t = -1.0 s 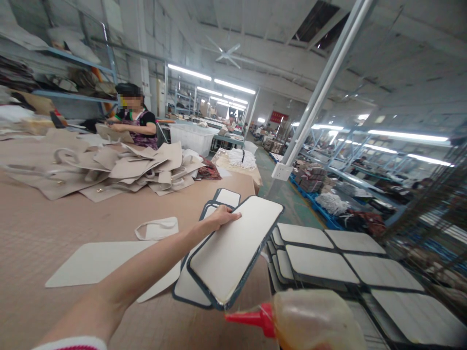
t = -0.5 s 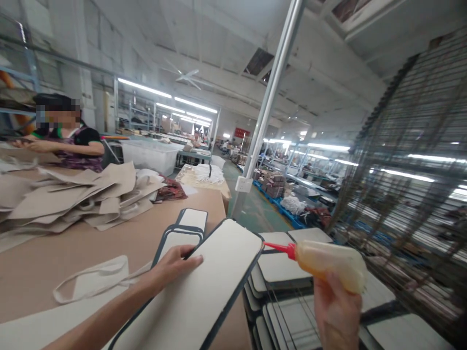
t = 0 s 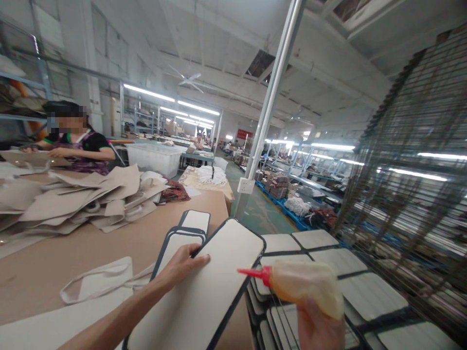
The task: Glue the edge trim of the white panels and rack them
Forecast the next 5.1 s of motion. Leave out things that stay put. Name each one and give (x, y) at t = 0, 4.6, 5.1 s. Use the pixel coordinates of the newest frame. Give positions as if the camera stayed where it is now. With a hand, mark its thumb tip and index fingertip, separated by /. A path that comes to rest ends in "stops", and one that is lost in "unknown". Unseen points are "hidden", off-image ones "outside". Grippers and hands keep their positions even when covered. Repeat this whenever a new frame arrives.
white panel with dark edge trim: (201, 292) (344, 301) (295, 313)
left hand: (212, 257)/(210, 258) (315, 301)/(323, 296) (177, 291)/(170, 275)

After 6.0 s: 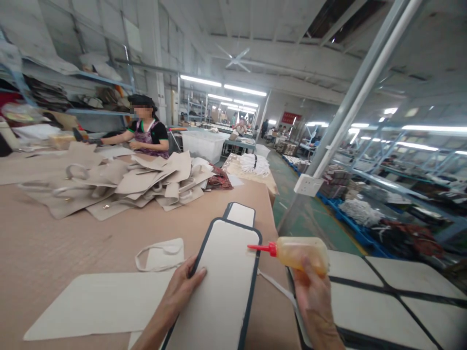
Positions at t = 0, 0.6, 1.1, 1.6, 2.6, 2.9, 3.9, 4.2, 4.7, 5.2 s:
glue squeeze bottle with red nozzle: (299, 255) (314, 347) outside outside outside outside outside outside outside outside
white panel with dark edge trim: (219, 290) (230, 311) outside outside outside outside (202, 346) (215, 335) (227, 334) (229, 336)
left hand: (208, 268)/(210, 256) (219, 286)/(220, 267) (234, 327)/(250, 288) outside/(279, 349) unknown
right hand: (302, 254)/(309, 249) outside/(333, 329) outside unknown

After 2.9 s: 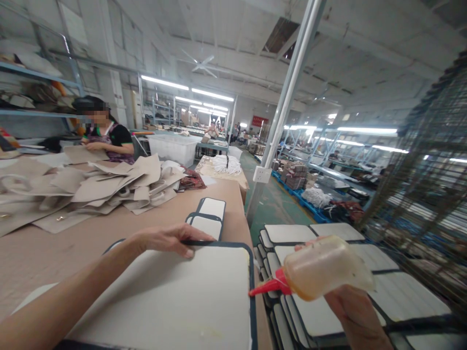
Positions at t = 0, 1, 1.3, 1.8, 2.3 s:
glue squeeze bottle with red nozzle: (323, 268) (322, 274) (322, 276) (315, 274) (303, 276)
white panel with dark edge trim: (175, 299) (176, 281) (186, 276) (197, 278) (198, 280)
left hand: (197, 260)/(217, 251) (193, 241)/(210, 227) (199, 240)/(211, 224) (204, 242)/(209, 223) (205, 238)/(205, 222)

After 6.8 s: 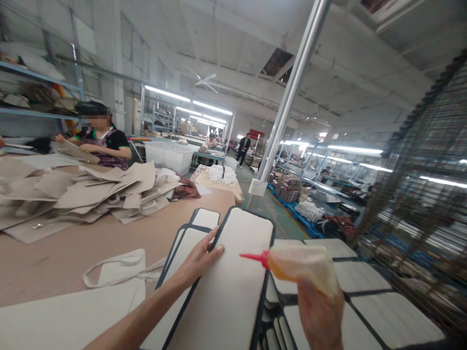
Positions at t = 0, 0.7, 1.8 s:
glue squeeze bottle with red nozzle: (301, 265) (309, 310) (320, 291)
white panel with dark edge trim: (228, 287) (222, 274) (213, 294)
left hand: (227, 246)/(222, 227) (219, 238)/(212, 223) (220, 245)/(214, 227)
right hand: (299, 262)/(312, 250) (315, 295)/(302, 292) (320, 300)/(327, 270)

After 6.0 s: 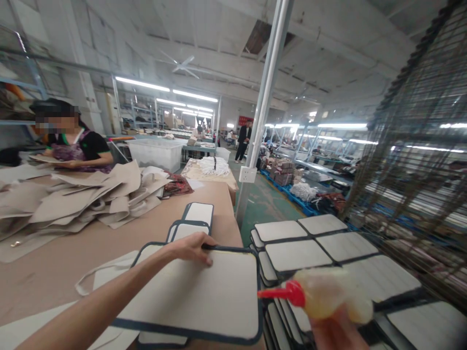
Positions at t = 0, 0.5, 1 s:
glue squeeze bottle with red nozzle: (330, 293) (320, 272) (323, 284)
white panel with dark edge trim: (193, 292) (177, 309) (174, 309)
left hand: (211, 269)/(219, 261) (201, 277)/(209, 271) (198, 273)/(207, 268)
right hand: (337, 296)/(331, 284) (325, 277)/(326, 266) (325, 292)/(325, 267)

